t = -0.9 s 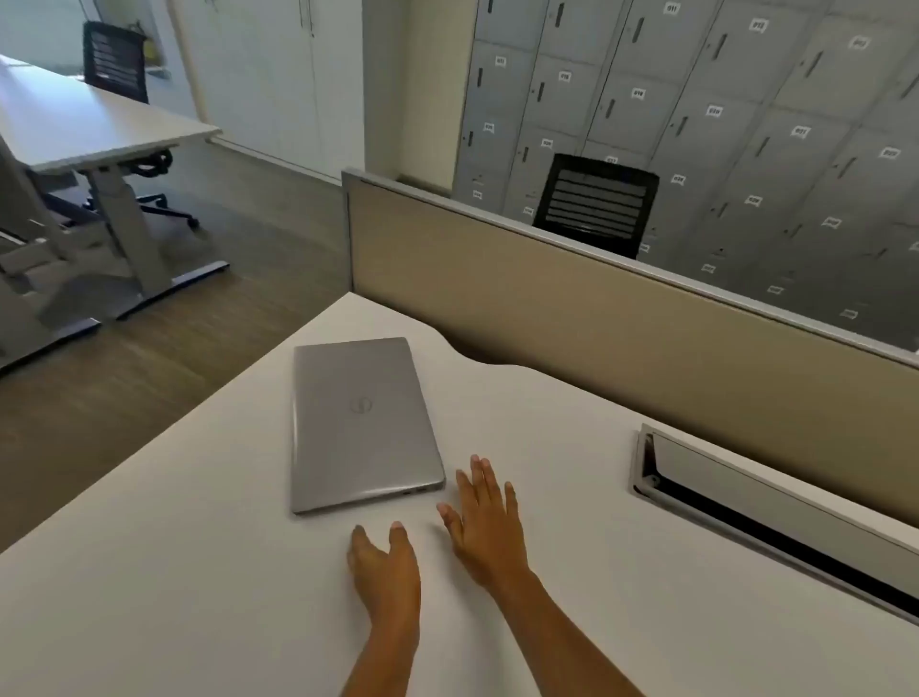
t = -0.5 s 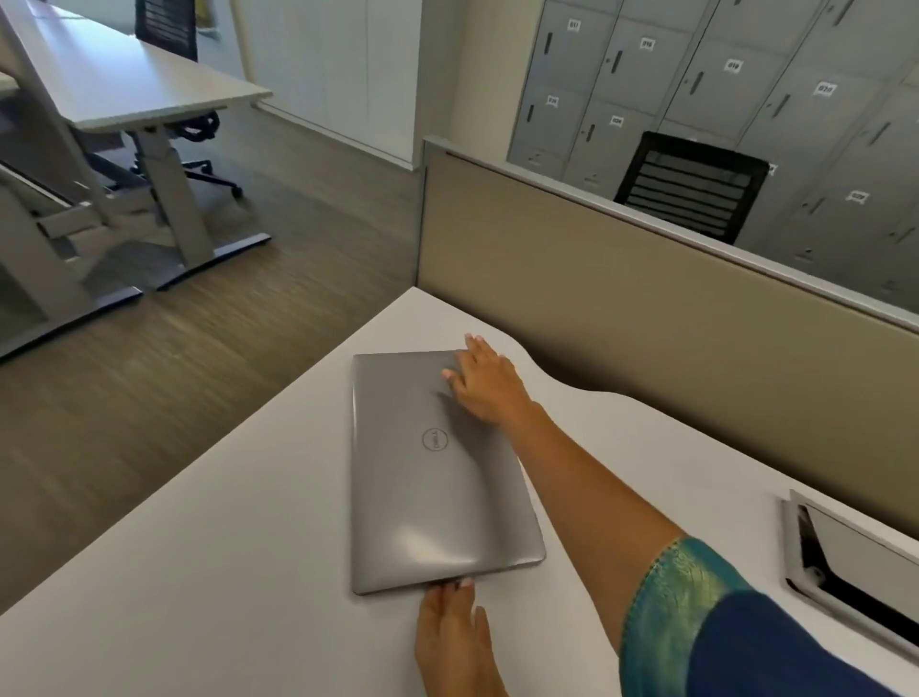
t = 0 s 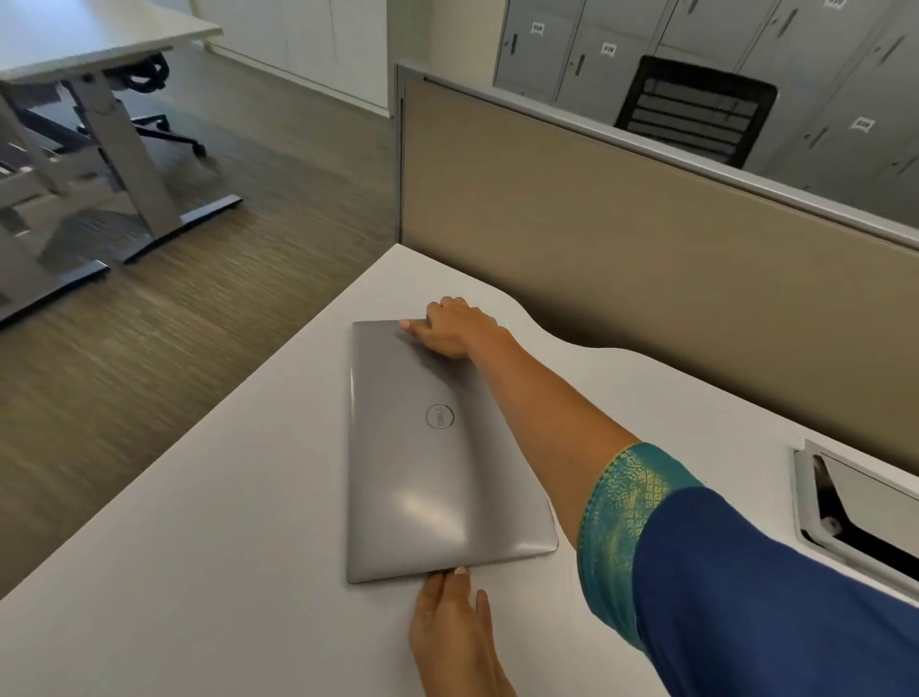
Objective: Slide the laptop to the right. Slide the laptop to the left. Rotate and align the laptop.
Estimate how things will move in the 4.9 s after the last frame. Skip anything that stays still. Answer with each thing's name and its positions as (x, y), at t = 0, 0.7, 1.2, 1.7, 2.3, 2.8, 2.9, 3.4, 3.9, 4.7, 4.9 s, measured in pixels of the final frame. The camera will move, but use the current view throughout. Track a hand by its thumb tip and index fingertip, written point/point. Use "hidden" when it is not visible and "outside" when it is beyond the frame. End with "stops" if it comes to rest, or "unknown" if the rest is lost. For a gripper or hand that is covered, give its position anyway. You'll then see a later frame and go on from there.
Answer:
silver Dell laptop: (439, 421) (659, 628) outside outside outside outside outside outside outside outside outside
left hand: (446, 580)/(434, 567) (521, 692)/(536, 693) outside outside outside outside outside outside outside outside outside
right hand: (406, 321)/(434, 316) (776, 563)/(799, 613) outside outside outside outside outside outside outside outside outside

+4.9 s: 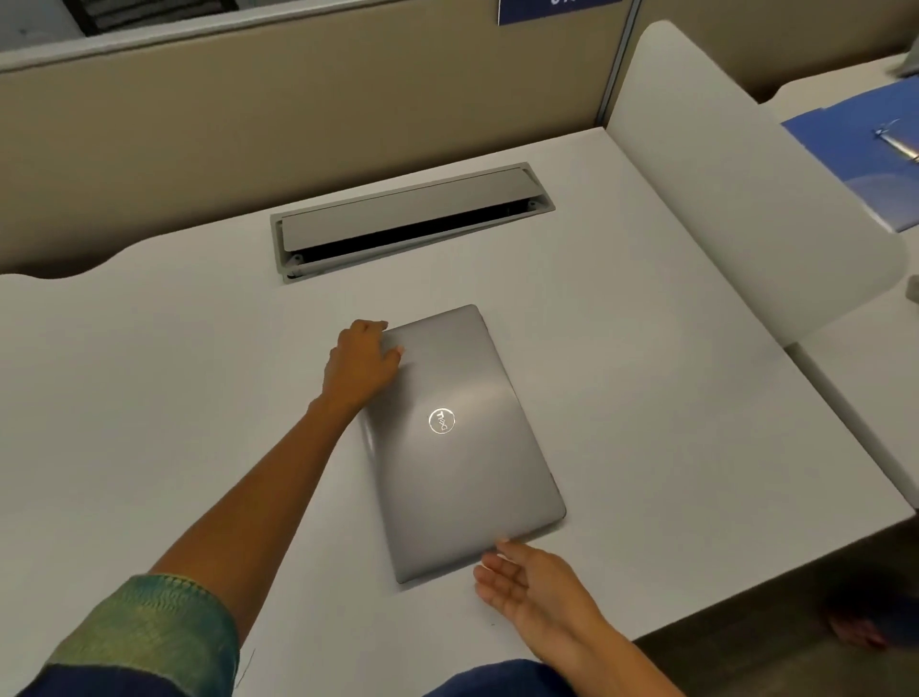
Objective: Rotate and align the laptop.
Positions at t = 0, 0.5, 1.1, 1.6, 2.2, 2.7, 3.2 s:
silver Dell laptop: (442, 425) (444, 423) (432, 432) (442, 436) (446, 441) stops
left hand: (398, 348)/(384, 325) (427, 338)/(412, 325) (344, 409)/(327, 400) (340, 466)/(322, 459) (344, 476)/(327, 470) (344, 483)/(327, 475) (346, 480)/(331, 478)
right hand: (496, 544)/(487, 555) (489, 535)/(484, 535) (540, 454)/(538, 449) (543, 408)/(548, 405) stops

